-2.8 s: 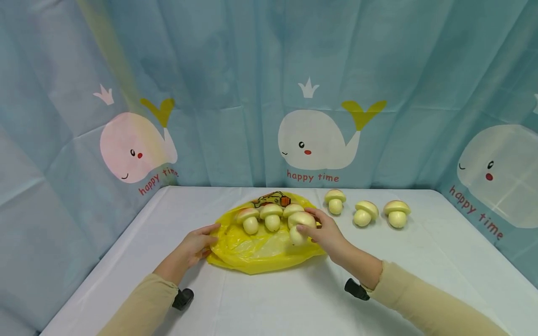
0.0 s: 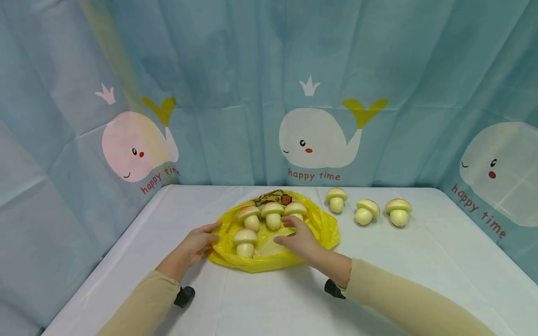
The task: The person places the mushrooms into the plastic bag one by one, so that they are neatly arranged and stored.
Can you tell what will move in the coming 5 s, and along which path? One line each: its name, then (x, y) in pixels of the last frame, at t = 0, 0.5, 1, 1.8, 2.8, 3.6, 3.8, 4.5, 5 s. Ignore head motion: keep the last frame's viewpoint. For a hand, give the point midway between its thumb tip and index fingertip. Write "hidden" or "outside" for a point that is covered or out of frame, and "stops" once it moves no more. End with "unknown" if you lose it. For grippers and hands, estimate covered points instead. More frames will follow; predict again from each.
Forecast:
right hand: (272, 231) (296, 224) (315, 221) (351, 210) (392, 202) (395, 203) (394, 204) (397, 205) (392, 204)

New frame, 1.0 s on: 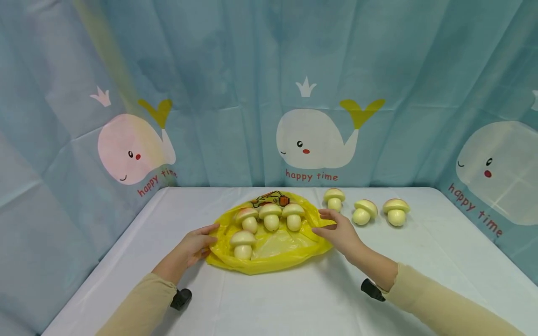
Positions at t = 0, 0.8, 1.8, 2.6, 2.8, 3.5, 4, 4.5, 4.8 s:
cream toy mushroom: (396, 212) (396, 212) (396, 212) (394, 211) (394, 212) (396, 213) (391, 214) (380, 214) (370, 214)
right hand: (312, 222) (349, 211) (389, 202) (393, 203) (392, 204) (394, 205) (389, 204) (377, 205) (367, 205)

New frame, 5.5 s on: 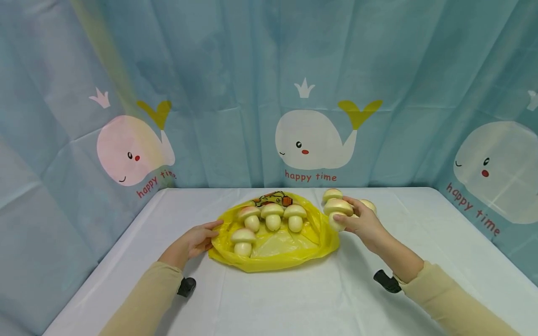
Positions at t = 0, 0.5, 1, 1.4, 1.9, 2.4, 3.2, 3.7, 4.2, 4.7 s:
cream toy mushroom: (338, 214) (317, 221) (303, 226) (295, 231) (283, 238) (274, 242) (269, 242) stops
right hand: (335, 207) (312, 215) (300, 221) (291, 226) (275, 233) (267, 237) (263, 236) (262, 238) (273, 236) (294, 225)

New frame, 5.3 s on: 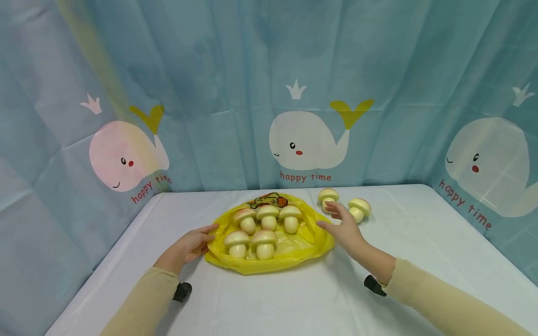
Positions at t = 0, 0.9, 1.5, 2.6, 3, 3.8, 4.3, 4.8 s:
cream toy mushroom: (358, 210) (358, 210) (357, 210) (360, 210) (359, 210) (350, 214) (335, 220) (324, 223)
right hand: (318, 213) (348, 205) (351, 207) (358, 206) (358, 207) (346, 212) (331, 218) (319, 221)

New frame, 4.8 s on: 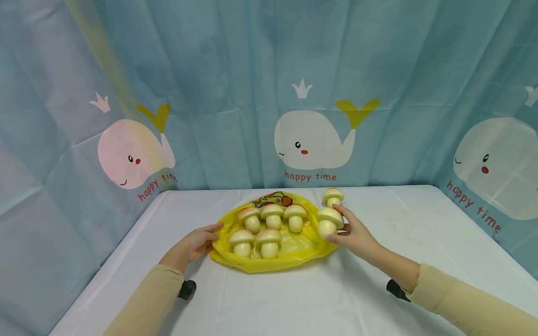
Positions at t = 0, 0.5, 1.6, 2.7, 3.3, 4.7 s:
cream toy mushroom: (329, 223) (315, 229) (294, 242) stops
right hand: (324, 221) (310, 228) (288, 240) (298, 237) (322, 212) (331, 195)

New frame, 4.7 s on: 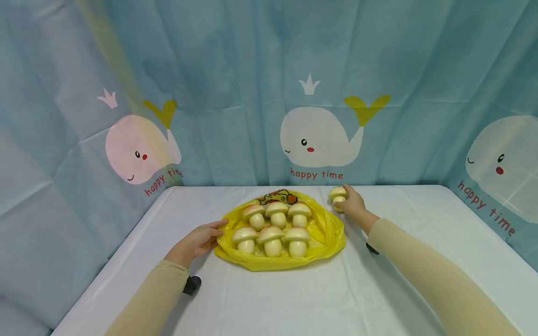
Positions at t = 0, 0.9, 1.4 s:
right hand: (337, 194) (339, 202) (335, 206)

